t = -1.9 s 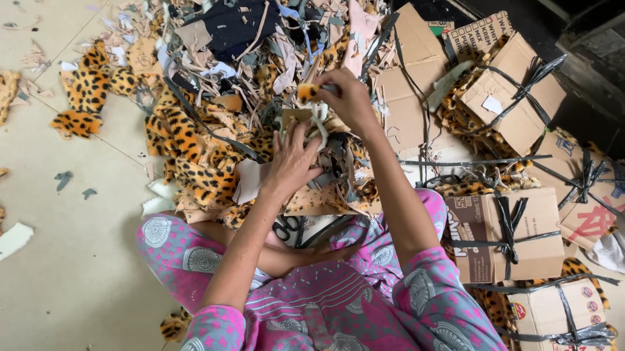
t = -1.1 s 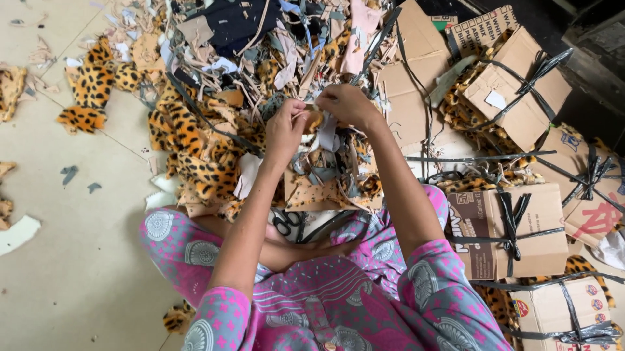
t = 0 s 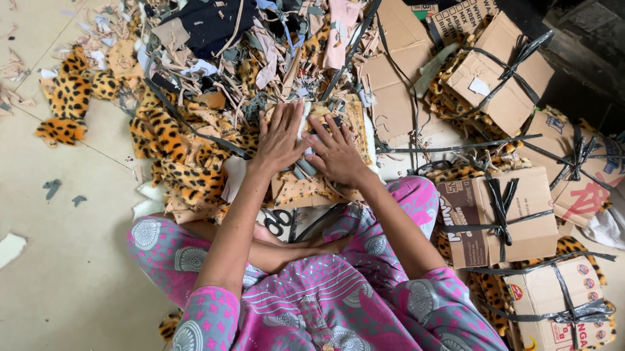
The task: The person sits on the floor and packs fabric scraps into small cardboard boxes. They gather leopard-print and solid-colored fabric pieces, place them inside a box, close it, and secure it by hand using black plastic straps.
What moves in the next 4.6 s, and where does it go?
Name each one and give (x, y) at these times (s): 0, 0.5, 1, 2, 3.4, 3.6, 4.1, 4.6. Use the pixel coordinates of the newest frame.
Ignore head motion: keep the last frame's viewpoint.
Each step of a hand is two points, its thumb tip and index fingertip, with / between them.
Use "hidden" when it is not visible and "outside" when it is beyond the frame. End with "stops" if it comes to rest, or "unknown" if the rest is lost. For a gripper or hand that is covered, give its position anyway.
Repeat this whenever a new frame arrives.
left hand: (316, 134)/(302, 101) (328, 142)/(307, 100) (313, 128)/(302, 95) (318, 134)/(316, 111) (321, 138)/(316, 113) (319, 136)/(315, 112) (316, 129)/(309, 103) (182, 154)/(178, 145)
right hand: (303, 157)/(302, 133) (363, 182)/(366, 170) (349, 159)/(343, 150) (350, 136)/(353, 119) (321, 126)/(321, 106) (319, 125)/(321, 104) (332, 126)/(331, 108) (248, 176)/(246, 167)

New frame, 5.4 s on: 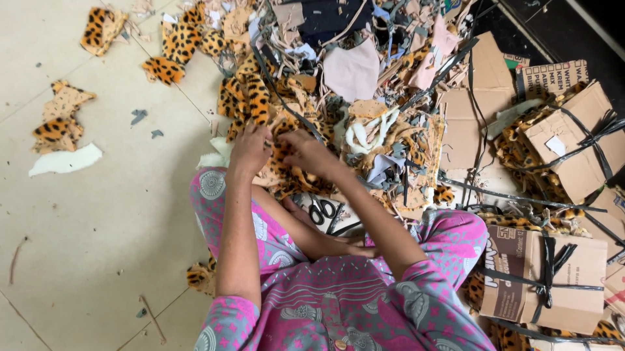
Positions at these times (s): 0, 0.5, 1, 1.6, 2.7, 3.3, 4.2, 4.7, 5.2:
L-shaped leopard-print piece: hidden hidden (258, 97) (259, 98) (384, 123) (399, 143) (404, 127) (422, 131) (418, 129)
left hand: (271, 152)/(269, 140) (265, 143)/(268, 137) (262, 126)/(254, 124) (257, 118)/(252, 114) (370, 116)/(373, 80) (390, 154)/(387, 143) (393, 110)/(395, 90) (401, 112)/(412, 103) (404, 108)/(414, 98)
right hand: (284, 164)/(279, 142) (289, 161)/(286, 147) (289, 149)/(292, 132) (284, 131)/(281, 122) (411, 134)/(405, 121) (406, 128)/(401, 101) (429, 130)/(433, 123) (437, 136)/(440, 136) (427, 126)/(430, 127)

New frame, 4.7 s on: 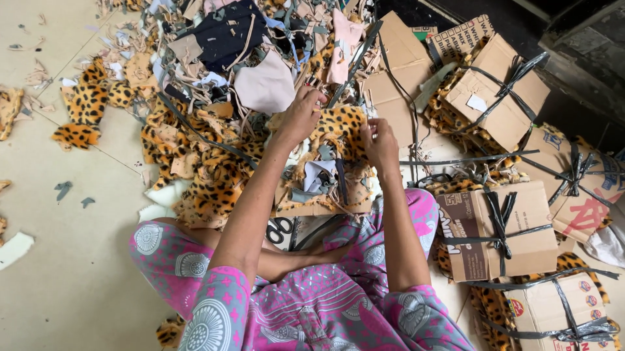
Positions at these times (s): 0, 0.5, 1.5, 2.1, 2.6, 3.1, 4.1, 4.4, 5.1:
leopard-print fabric piece: hidden hidden hidden hidden (193, 127) (228, 129) (232, 135) (233, 145) (293, 130)
left hand: (317, 115)/(324, 103) (318, 111)/(323, 100) (269, 120)/(270, 112) (246, 125)/(246, 122) (203, 147)/(195, 142) (221, 121)/(221, 122) (227, 152)/(229, 141) (243, 164)/(255, 161) (272, 118)/(271, 119)
right hand: (361, 127)/(366, 126) (352, 119)/(357, 119) (292, 119)/(295, 113) (279, 120)/(278, 120) (219, 133)/(208, 126) (236, 163)/(229, 169) (252, 116)/(243, 144) (253, 117)/(237, 148) (313, 117)/(315, 114)

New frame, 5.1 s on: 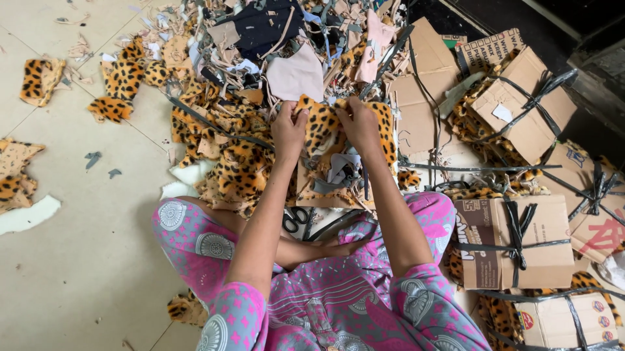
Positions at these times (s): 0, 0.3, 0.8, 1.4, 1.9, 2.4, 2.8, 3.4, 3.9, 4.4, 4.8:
leopard-print fabric strip: hidden hidden hidden hidden hidden hidden hidden (246, 153) (256, 137) (327, 147) (346, 135)
left hand: (302, 109)/(301, 110) (302, 118)/(299, 117) (312, 108)/(307, 100) (309, 119)/(304, 120) (304, 128)/(289, 121) (287, 123)/(291, 122) (226, 149)/(227, 146) (234, 161)/(235, 160) (244, 142)/(248, 133) (307, 155)/(306, 145) (314, 137)/(314, 130)
right hand: (342, 112)/(343, 110) (335, 104)/(341, 95) (304, 101)/(292, 82) (337, 113)/(331, 103) (336, 107)/(337, 94) (340, 107)/(338, 105) (262, 138)/(255, 139) (250, 147)/(242, 138) (252, 131)/(261, 129) (342, 142)/(347, 120) (383, 136)/(383, 117)

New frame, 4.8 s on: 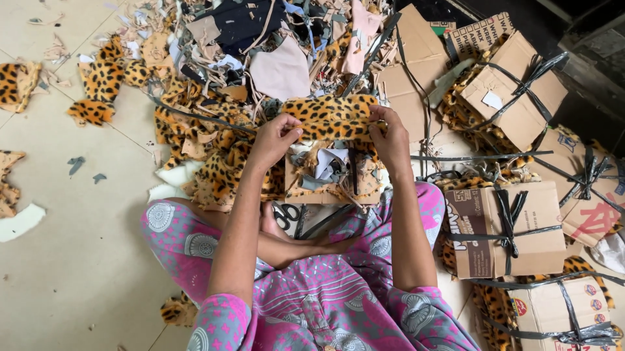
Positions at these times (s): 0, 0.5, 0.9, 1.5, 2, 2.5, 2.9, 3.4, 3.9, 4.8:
large leopard-print piece: hidden hidden hidden (237, 166) (243, 149) (307, 147) (328, 145) (339, 154) (332, 150) (330, 148)
left hand: (301, 131)/(301, 125) (291, 129)/(279, 121) (231, 154)/(230, 149) (232, 168)/(229, 160) (220, 134)/(223, 129) (309, 131)/(306, 121) (300, 157)/(294, 150) (291, 138)/(292, 137) (294, 148)/(269, 124) (329, 139)/(321, 116)
right hand: (372, 128)/(371, 108) (364, 127)/(372, 110) (263, 157)/(254, 154) (248, 161)/(247, 156) (262, 148)/(256, 130) (335, 122)/(326, 113) (374, 124)/(366, 116) (405, 154)/(405, 146) (392, 148)/(398, 138) (322, 141)/(328, 117)

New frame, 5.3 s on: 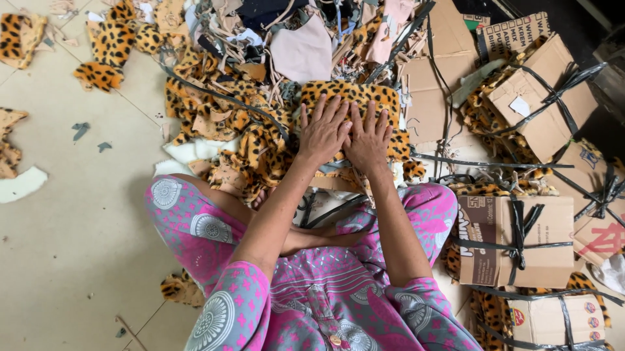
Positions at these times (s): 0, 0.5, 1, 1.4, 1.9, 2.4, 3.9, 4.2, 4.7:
small leopard-print piece: hidden hidden (244, 150) (262, 133) (343, 176) (389, 176) (380, 172) (368, 179) (369, 178)
left hand: (351, 123)/(346, 104) (272, 124)/(274, 111) (224, 130)/(229, 128) (263, 137)/(264, 140) (335, 178)/(330, 172) (376, 172)/(375, 168) (369, 174)/(368, 152) (353, 169)/(352, 159) (244, 150)/(234, 141)
right hand: (342, 130)/(354, 104) (287, 139)/(279, 126) (246, 154)/(251, 148) (270, 158)/(259, 155) (357, 182)/(359, 173) (402, 173)/(406, 165) (386, 174)/(406, 165) (387, 165)/(388, 160) (258, 155)/(250, 146)

